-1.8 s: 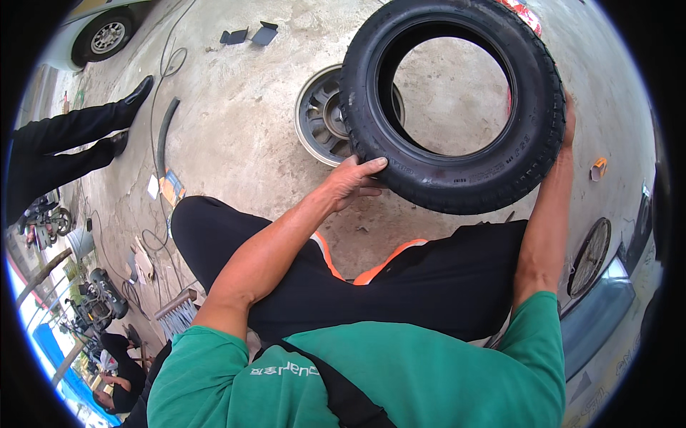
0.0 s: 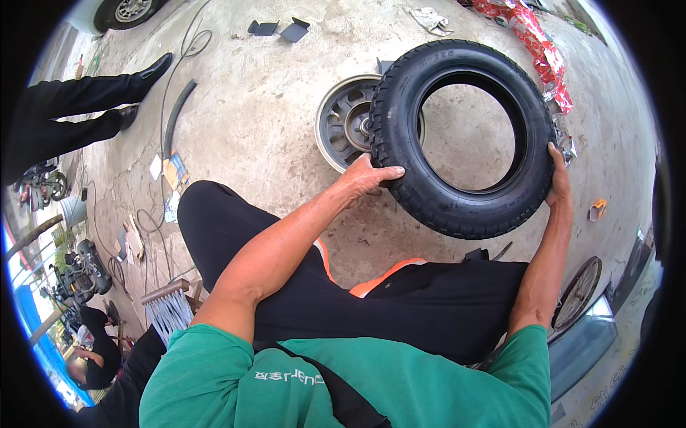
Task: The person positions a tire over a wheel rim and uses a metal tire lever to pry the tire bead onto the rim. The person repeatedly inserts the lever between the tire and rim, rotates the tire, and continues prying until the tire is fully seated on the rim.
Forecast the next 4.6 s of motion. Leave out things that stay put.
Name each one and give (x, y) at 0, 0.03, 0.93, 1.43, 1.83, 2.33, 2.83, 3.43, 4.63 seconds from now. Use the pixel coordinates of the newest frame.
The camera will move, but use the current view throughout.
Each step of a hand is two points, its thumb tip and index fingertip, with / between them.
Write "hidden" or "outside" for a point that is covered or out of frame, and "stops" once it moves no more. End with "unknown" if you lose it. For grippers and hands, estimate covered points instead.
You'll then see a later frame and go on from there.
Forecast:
black rubber tire: (464, 138) (464, 138) (462, 137) (461, 137) (446, 128) (368, 126) (367, 129) (371, 126) (372, 125)
left hand: (403, 173)/(384, 159) (404, 172)/(385, 159) (406, 159)/(384, 149) (398, 115)/(371, 115) (354, 99)/(349, 111) (264, 115)/(280, 126) (266, 124)/(277, 135) (276, 126)/(276, 139) (294, 117)/(261, 122)
right hand: (550, 142)/(537, 142) (550, 142)/(537, 142) (548, 141)/(532, 143) (545, 140)/(531, 142) (537, 130)/(520, 131) (453, 113)/(455, 122) (455, 114)/(454, 125) (455, 131)/(463, 139) (453, 120)/(459, 127)

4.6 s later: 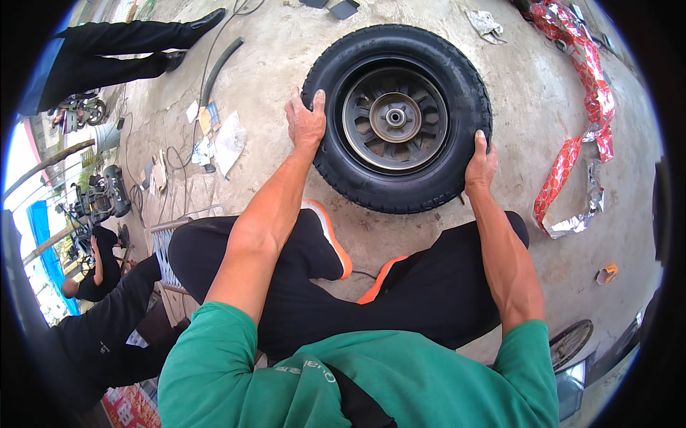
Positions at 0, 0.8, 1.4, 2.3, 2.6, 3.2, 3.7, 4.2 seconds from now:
black rubber tire: (396, 118) (390, 121) (391, 121) (391, 120) (392, 118) (420, 128) (427, 131) (428, 130)
long metal tire lever: (496, 283) (496, 283) (496, 283) (496, 283) (496, 283) (496, 283) (496, 283) (446, 292)
left hand: (322, 94)/(292, 92) (323, 101)/(295, 93) (317, 100)/(290, 96) (316, 95)/(289, 96) (315, 99)/(291, 104) (454, 68)/(453, 53) (481, 104)/(474, 88) (478, 99)/(475, 85)
right hand: (480, 132)/(487, 141) (474, 133)/(483, 140) (473, 141)/(478, 146) (465, 135)/(477, 141) (459, 142)/(479, 143) (457, 140)/(472, 142) (587, 199)/(585, 182) (432, 295)/(427, 304)

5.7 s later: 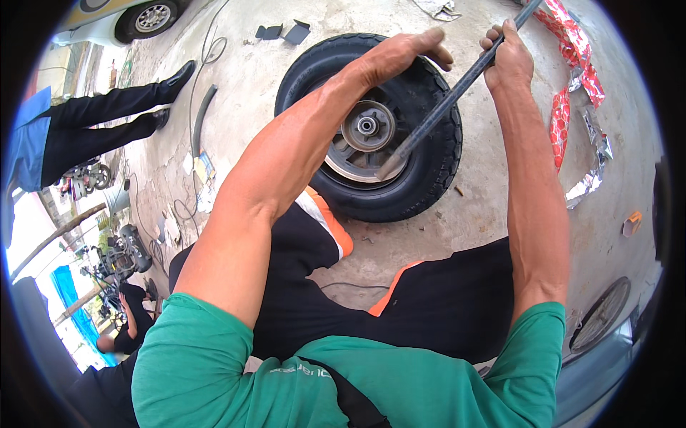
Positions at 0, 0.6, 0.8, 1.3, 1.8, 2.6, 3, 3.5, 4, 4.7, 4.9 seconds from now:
black rubber tire: (370, 127) (351, 123) (353, 123) (356, 125) (354, 125) (348, 121) (354, 119) (361, 115) stops
long metal tire lever: (459, 90) (390, 35) (332, 37) (294, 182) (305, 189) (319, 159) (308, 210) (350, 223) (426, 257) (394, 251) (394, 225)
left hand: (441, 36)/(449, 61) (434, 44)/(424, 49) (371, 44)/(367, 56) (226, 222)/(219, 232) (257, 198)/(254, 204) (281, 164)/(273, 159) (282, 204)/(279, 216) (380, 99)/(382, 118) (471, 173)/(452, 205) (427, 180)/(405, 204) (421, 136)/(411, 169)
right hand: (503, 20)/(494, 24) (428, 77)/(449, 79) (438, 78)/(457, 86) (440, 85)/(456, 93) (443, 98)/(443, 85) (436, 80)/(455, 90) (436, 85)/(457, 94) stops

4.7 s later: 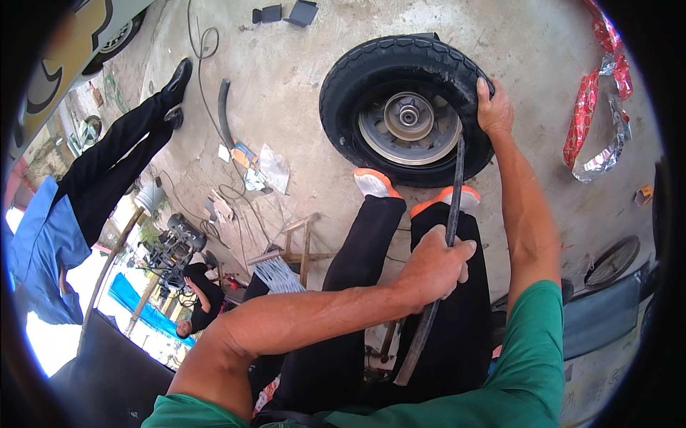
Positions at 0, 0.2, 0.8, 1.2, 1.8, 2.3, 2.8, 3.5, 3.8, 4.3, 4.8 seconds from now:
long metal tire lever: (446, 251) (446, 243) (470, 252) (496, 244) (481, 270) (492, 225) (480, 238) (505, 240) (501, 241) (482, 280) (526, 257)
left hand: (471, 241)/(457, 251) (472, 220)/(462, 237) (490, 234)/(484, 244) (516, 239)/(504, 253) (440, 107)/(426, 61) (428, 80)/(420, 42) (422, 78)/(415, 39) (424, 82)/(417, 42) (424, 84)/(416, 43) (429, 79)/(421, 39) (423, 75)/(419, 40)
right hand: (475, 79)/(489, 78) (474, 81)/(486, 79) (492, 99)/(507, 94) (527, 294)/(501, 283) (464, 329)/(467, 300) (504, 301)/(499, 291) (503, 290)/(470, 273) (510, 290)/(503, 291) (503, 279)/(497, 278) (476, 297)/(472, 307) (527, 329)/(531, 326)

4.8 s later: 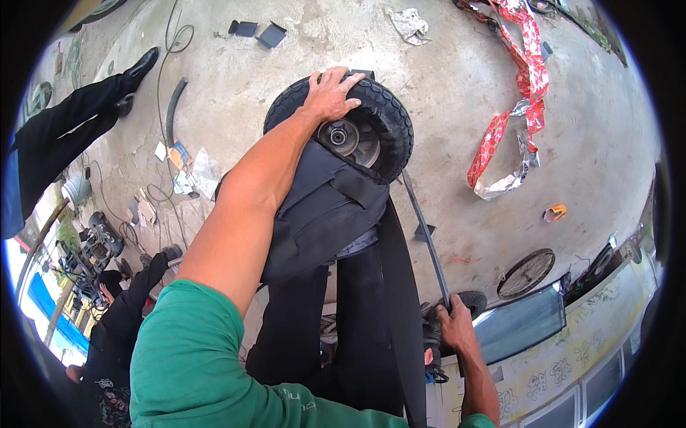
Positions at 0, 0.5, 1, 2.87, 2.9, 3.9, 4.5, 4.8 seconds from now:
black rubber tire: (339, 134) (335, 132) (322, 137) (359, 145) (356, 144) (350, 141) stops
long metal tire lever: (431, 248) (383, 204) (381, 192) (369, 200) (367, 199) (359, 181) (355, 204) (350, 215)
left hand: (355, 104)/(360, 76) (313, 108)/(311, 79) (301, 278)/(305, 281) (309, 98)/(292, 89) (323, 90)/(307, 76) (324, 112)/(345, 67) stops
right hand: (441, 306)/(444, 306) (412, 252)/(414, 238) (414, 245)/(414, 233) (397, 247)/(396, 228) (395, 242)/(393, 224) (376, 212)/(376, 201) (365, 241)/(361, 237) (347, 253)/(343, 257)

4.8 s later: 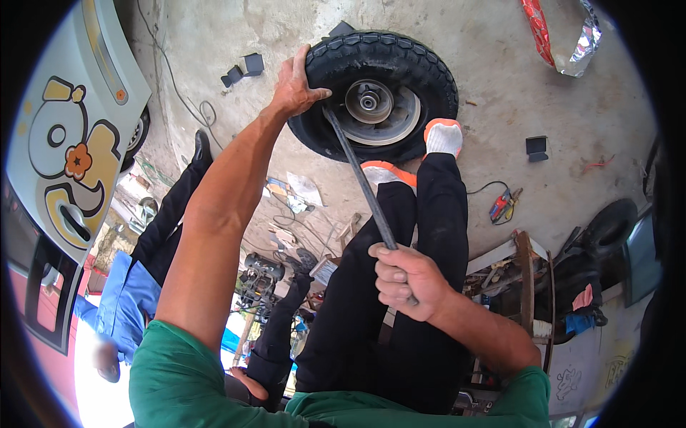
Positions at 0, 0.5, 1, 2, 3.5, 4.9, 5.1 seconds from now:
black rubber tire: (372, 98) (369, 92) (366, 92) (359, 91) (356, 90) (365, 95) (364, 95)
long metal tire lever: (372, 203) (329, 207) (301, 193) (249, 176) (358, 172) (480, 191) (477, 196)
left hand: (327, 93)/(304, 46) (329, 89)/(307, 41) (327, 93)/(311, 42) (326, 95)/(312, 45) (335, 73)/(317, 37) (334, 73)/(314, 37) (329, 69)/(311, 34)
right hand: (382, 249)/(380, 254) (310, 242)/(307, 246) (276, 249)/(274, 251) (207, 234)/(207, 233) (396, 247)/(388, 256) (518, 247)/(521, 232) (510, 245)/(513, 231)

